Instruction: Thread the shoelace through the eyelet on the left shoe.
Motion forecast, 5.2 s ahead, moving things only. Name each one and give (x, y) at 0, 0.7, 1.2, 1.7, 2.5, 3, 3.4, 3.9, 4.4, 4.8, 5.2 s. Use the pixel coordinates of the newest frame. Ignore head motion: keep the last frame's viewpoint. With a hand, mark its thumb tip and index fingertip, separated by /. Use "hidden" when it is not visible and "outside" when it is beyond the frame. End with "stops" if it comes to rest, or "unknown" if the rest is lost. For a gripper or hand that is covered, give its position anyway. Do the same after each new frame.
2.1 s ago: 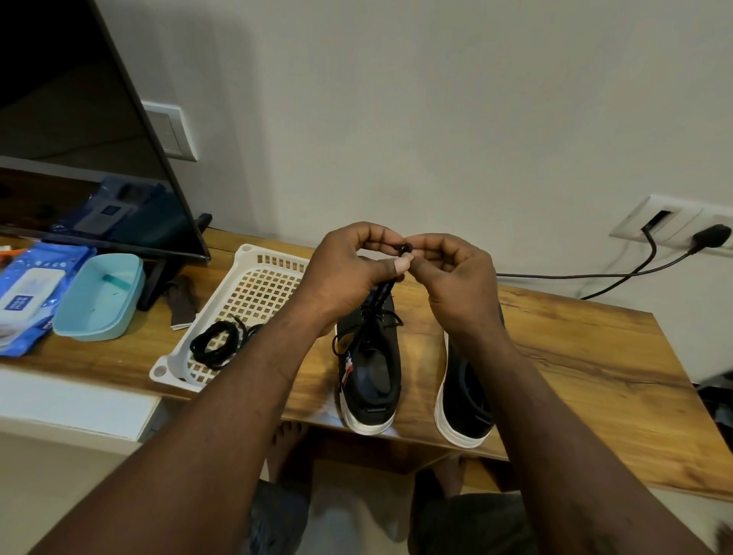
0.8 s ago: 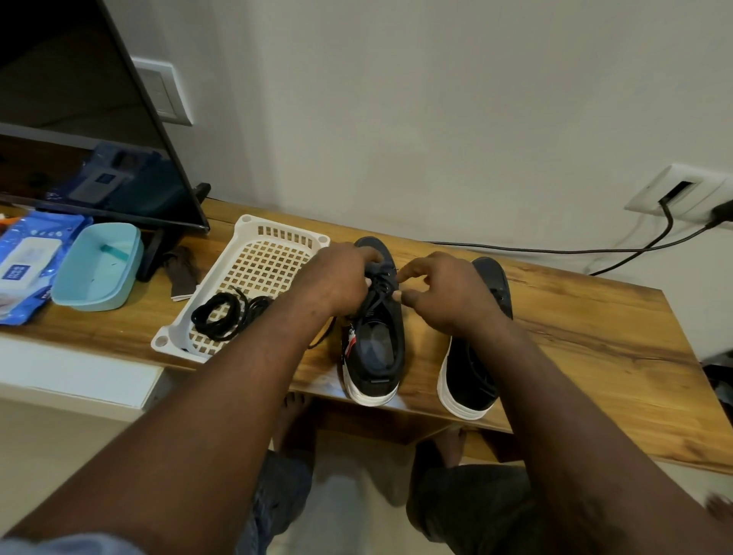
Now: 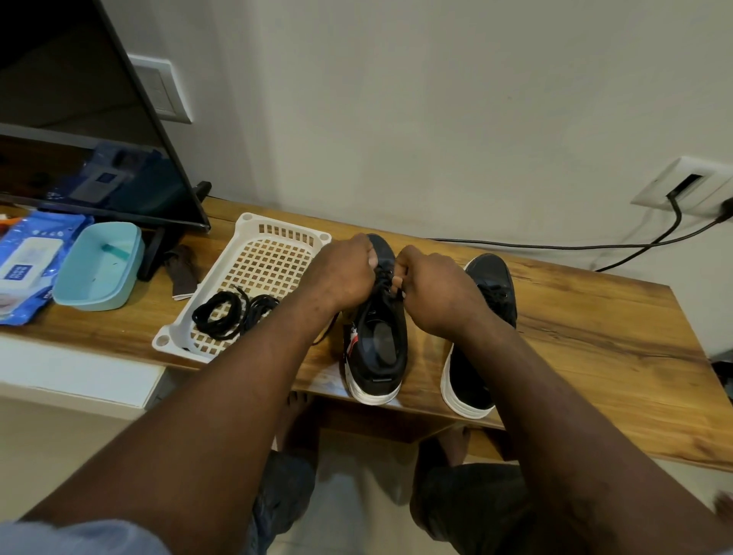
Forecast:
black shoelace: (384, 286) (384, 280) (379, 283) (383, 281) (377, 293) (380, 296) (381, 294) (382, 295) (385, 274) (387, 266) (387, 265)
left hand: (362, 264)/(371, 265) (390, 271)/(397, 264) (384, 250)/(386, 255) (390, 256)/(381, 261) (333, 307)/(333, 301) (365, 288)/(368, 291) (361, 284)/(362, 296) (364, 294)/(359, 309) (376, 236)/(384, 241) (381, 232)/(386, 230) (384, 228)/(389, 226)
right hand: (402, 278)/(397, 279) (416, 234)/(412, 227) (394, 290)/(381, 287) (401, 263)/(402, 270) (442, 286)/(455, 280) (387, 300)/(398, 303) (405, 296)/(403, 300) (404, 284)/(401, 295) (415, 245)/(409, 244) (414, 232)/(409, 232) (408, 233)/(403, 232)

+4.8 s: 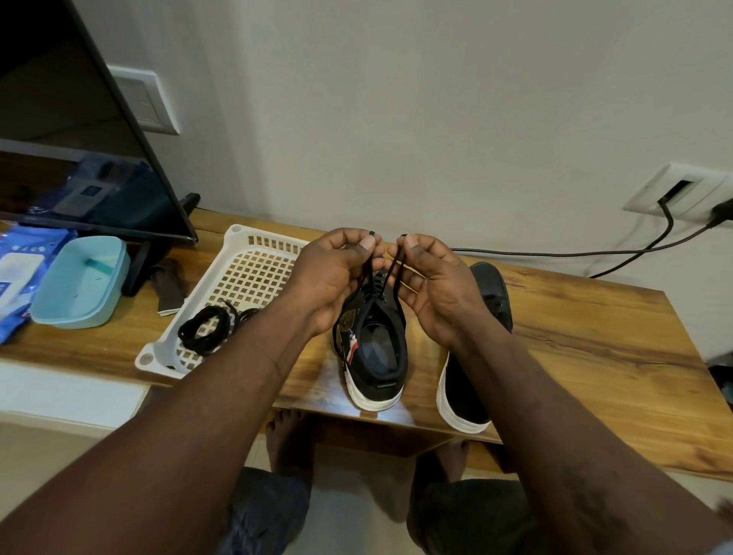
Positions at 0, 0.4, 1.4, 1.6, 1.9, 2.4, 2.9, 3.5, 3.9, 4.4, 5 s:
black shoelace: (378, 278) (378, 277) (383, 272) (379, 273) (378, 276) (380, 283) (374, 281) (371, 275) (374, 274) (373, 278) (372, 294)
left hand: (371, 243)/(377, 241) (375, 239)/(380, 237) (382, 249)/(381, 243) (375, 249)/(372, 247) (377, 250)/(371, 250) (379, 255)/(379, 255) (368, 262)/(370, 258) (372, 252)/(366, 249) (355, 251)/(355, 240) (338, 257)/(340, 254) (316, 276)/(309, 268)
right hand: (404, 243)/(400, 243) (399, 244)/(394, 243) (391, 255)/(385, 249) (389, 263)/(394, 240) (392, 262)/(382, 247) (390, 264)/(385, 272) (389, 261)/(390, 261) (384, 257)/(384, 270) (410, 260)/(401, 275) (430, 262)/(422, 270) (435, 289)/(445, 307)

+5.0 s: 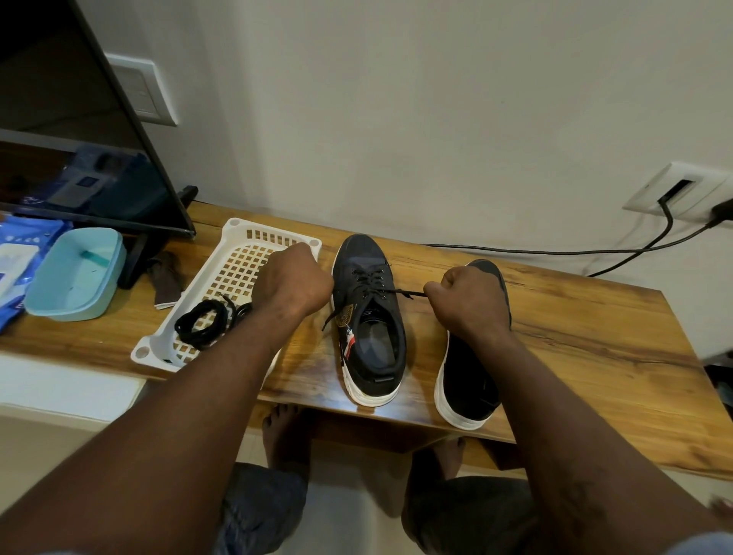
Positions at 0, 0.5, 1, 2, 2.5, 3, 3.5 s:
black sneaker with white sole: (369, 320) (369, 320) (369, 320) (369, 320) (373, 321) (392, 332) (396, 345)
black shoelace: (371, 289) (372, 290) (372, 294) (369, 324) (376, 305) (389, 294) (397, 301)
left hand: (315, 271)/(308, 263) (326, 277)/(311, 257) (355, 279)/(363, 274) (362, 311)/(365, 315) (372, 326)/(354, 313) (374, 330)/(374, 310) (368, 331)/(381, 314)
right hand: (435, 285)/(444, 303) (438, 286)/(447, 303) (407, 285)/(406, 264) (387, 329)/(381, 329) (397, 328)/(392, 329) (448, 330)/(448, 327) (436, 337)/(426, 344)

